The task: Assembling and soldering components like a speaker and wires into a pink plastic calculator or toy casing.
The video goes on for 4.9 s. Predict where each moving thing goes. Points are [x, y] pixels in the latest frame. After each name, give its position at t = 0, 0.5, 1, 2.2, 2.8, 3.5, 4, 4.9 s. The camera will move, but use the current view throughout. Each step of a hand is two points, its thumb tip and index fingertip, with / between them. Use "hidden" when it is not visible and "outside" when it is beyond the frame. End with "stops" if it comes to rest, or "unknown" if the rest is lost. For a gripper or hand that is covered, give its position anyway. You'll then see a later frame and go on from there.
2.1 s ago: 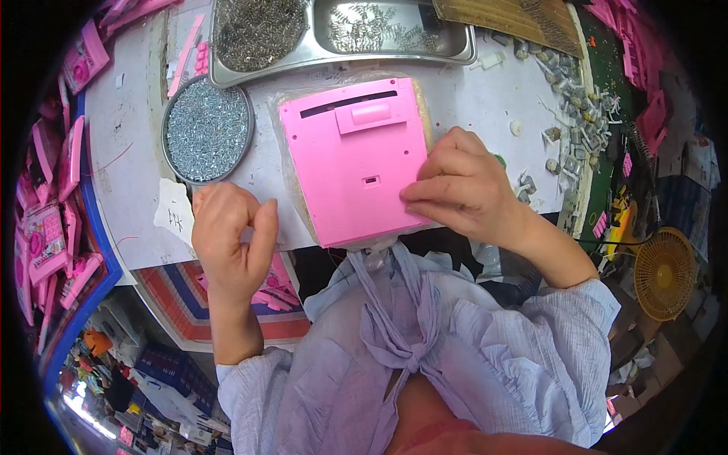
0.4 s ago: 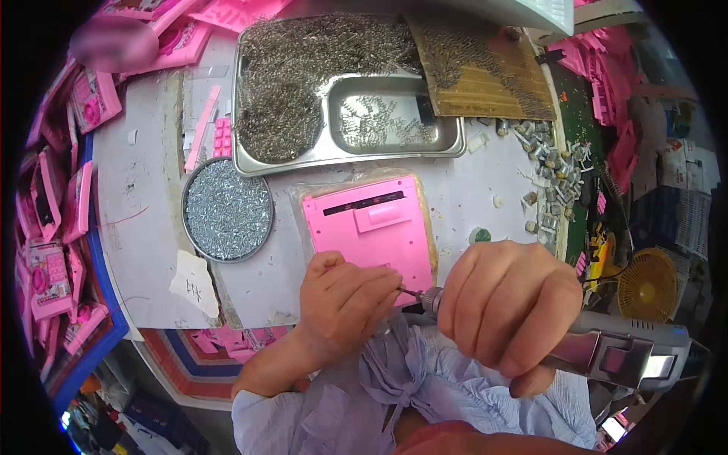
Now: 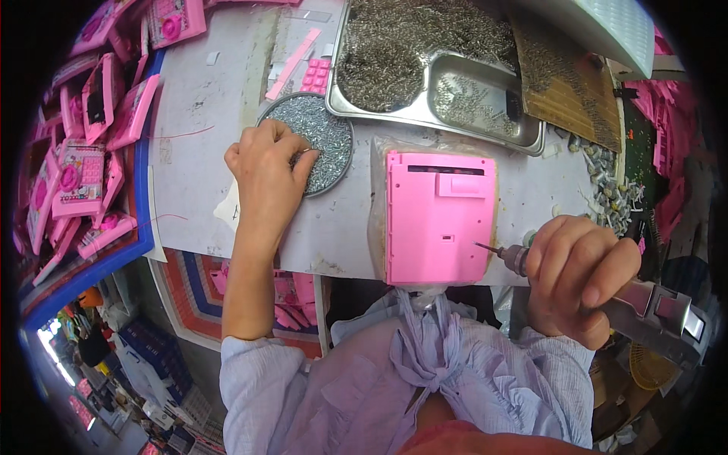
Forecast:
grey electric screwdriver: [620, 301] [600, 340] [579, 356] [596, 277] [632, 246] [584, 335] [552, 283] [518, 181]
left hand: [309, 151]/[299, 144] [286, 133]/[281, 130] [408, 239]/[401, 229] [431, 261]/[424, 259] [435, 257]/[429, 255] [433, 252]/[428, 246] [374, 216]/[368, 218] [421, 259]/[408, 258]
right hand: [579, 350]/[592, 305] [552, 355]/[567, 323] [519, 351]/[535, 331] [522, 278]/[542, 260] [584, 231]/[573, 187] [544, 394]/[546, 334] [522, 296]/[508, 250] [368, 187]/[399, 172]

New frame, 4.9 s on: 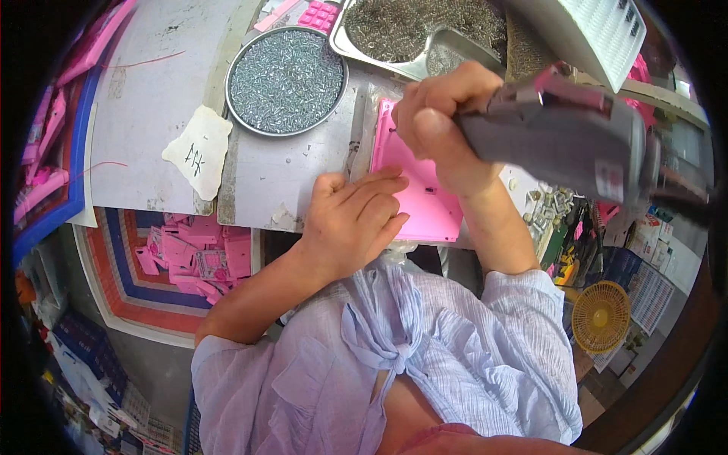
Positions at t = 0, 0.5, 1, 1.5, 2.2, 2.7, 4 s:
grey electric screwdriver: [546, 131] [572, 232] [532, 247] [527, 246] [559, 296] [535, 322] [589, 206]
left hand: [397, 213]/[388, 210] [383, 193]/[379, 187] [290, 88]/[286, 87] [291, 98]/[284, 94] [362, 191]/[353, 185] [374, 242]/[378, 236] [415, 206]/[437, 182]
right hand: [399, 113]/[425, 108] [545, 274]/[508, 206] [409, 249]/[430, 217] [402, 253]/[423, 224] [510, 333]/[507, 273] [492, 365]/[490, 317] [536, 168]/[537, 167]

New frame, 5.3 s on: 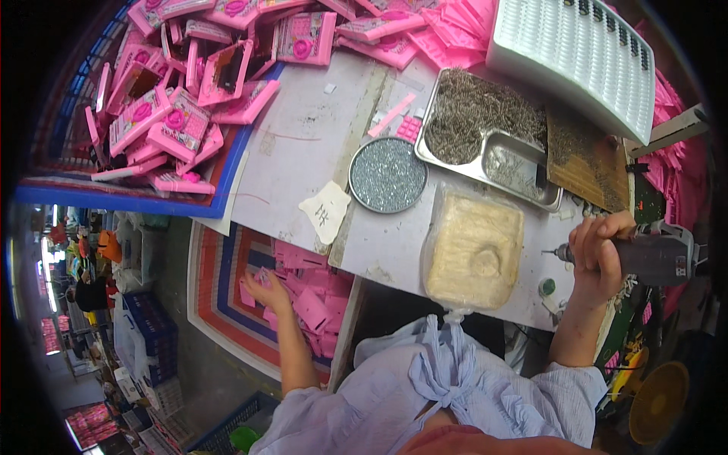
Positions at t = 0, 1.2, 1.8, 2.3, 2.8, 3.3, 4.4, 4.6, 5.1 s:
grey electric screwdriver: [637, 255] [614, 76] stops
open pink casing with circuit board: hidden [471, 138] [473, 254] [448, 221] [471, 250] [472, 249] [465, 241] [461, 248] [464, 251]
left hand: [269, 273]/[245, 270] [419, 191]/[371, 139] [430, 291]/[454, 278] [407, 257]/[426, 240] [443, 306]/[464, 275] [448, 320]/[465, 314] [419, 303]/[418, 293] [415, 301]/[419, 291] [419, 302]/[423, 290]
right hand: [604, 246]/[604, 228] [496, 178]/[460, 150] [517, 222]/[489, 242] [538, 260]/[536, 250] [532, 328]/[535, 322] [487, 301]/[493, 271] [440, 306]/[447, 298] [580, 174]/[581, 167] [641, 59]/[642, 57]

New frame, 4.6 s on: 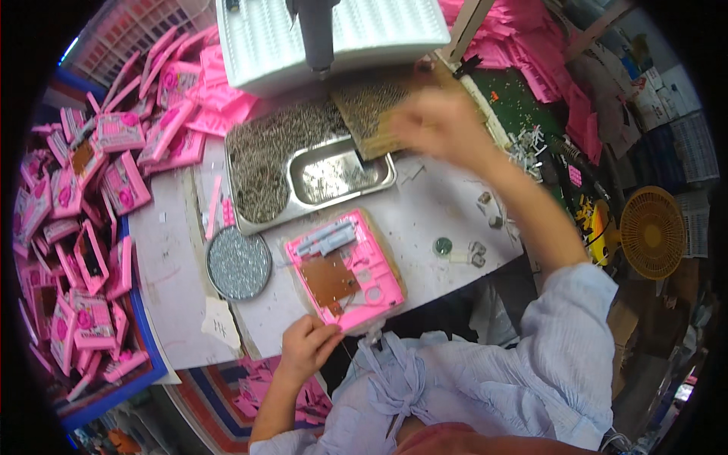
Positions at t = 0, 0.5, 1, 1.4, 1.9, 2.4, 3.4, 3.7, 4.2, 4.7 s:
white plastic latch: [412, 172] [412, 172] [412, 172] [412, 172] [412, 172] [427, 179] [384, 289] [395, 303] [435, 278] [419, 272]
left hand: [340, 337]/[335, 329] [344, 336]/[338, 326] [344, 334]/[339, 322] [343, 334]/[339, 321] [338, 337]/[337, 323] [322, 189]/[317, 185] [347, 298]/[361, 286] [378, 306]/[391, 300] [369, 273]/[368, 259] [377, 263]/[368, 258]
right hand: [395, 131]/[395, 122] outside [398, 284]/[390, 276] [384, 295]/[376, 286] [383, 295]/[374, 287] [440, 182]/[441, 169] [406, 291]/[390, 275] [415, 303]/[401, 292] [444, 287]/[437, 267] [429, 280]/[424, 261]

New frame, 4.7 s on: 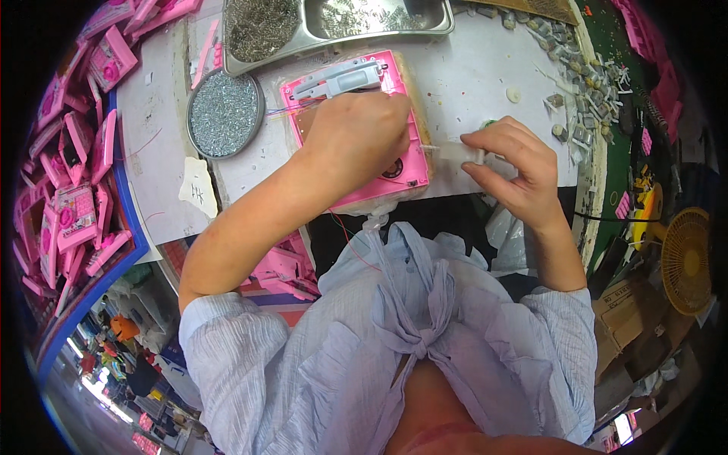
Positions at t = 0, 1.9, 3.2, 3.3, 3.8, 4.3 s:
white plastic latch: [457, 152] hidden [395, 135] stops
small metal motor with white shaft: hidden hidden [553, 153] [555, 153] [537, 139] [506, 129]
left hand: [399, 129]/[389, 120] [420, 121]/[418, 95] outside outside outside [396, 118]/[407, 114]
right hand: [466, 168]/[466, 140] [521, 85]/[520, 77] [554, 177]/[550, 132] [554, 177]/[552, 132] [536, 156]/[538, 123] [510, 144]/[502, 115]

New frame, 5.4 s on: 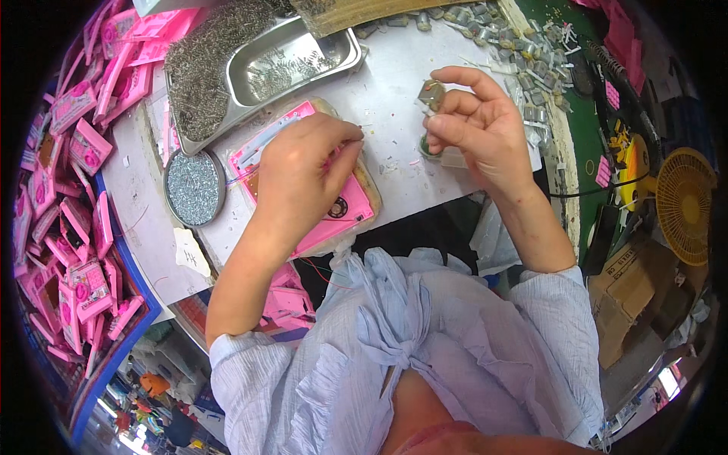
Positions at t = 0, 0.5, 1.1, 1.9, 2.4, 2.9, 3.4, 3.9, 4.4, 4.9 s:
small metal motor with white shaft: [431, 94] [460, 120] [436, 140] [383, 200] [377, 206] [353, 222] [345, 217] [374, 158] [324, 145] [328, 145]
left hand: [352, 148]/[352, 136] [372, 176]/[374, 171] [360, 217]/[367, 204] [359, 222]/[350, 209] [351, 220]/[345, 216] [347, 226]/[336, 221] [331, 229]/[324, 223] [326, 170]/[317, 147] [306, 213]/[293, 185] [271, 195]/[263, 195]
right hand: [432, 123]/[427, 77] [457, 147]/[458, 103] [445, 142]/[429, 120] [386, 219]/[369, 179] [384, 220]/[362, 177] [380, 230]/[356, 223] [374, 224]/[346, 218] [391, 170]/[374, 153] [341, 147]/[325, 131] [343, 145]/[334, 132]

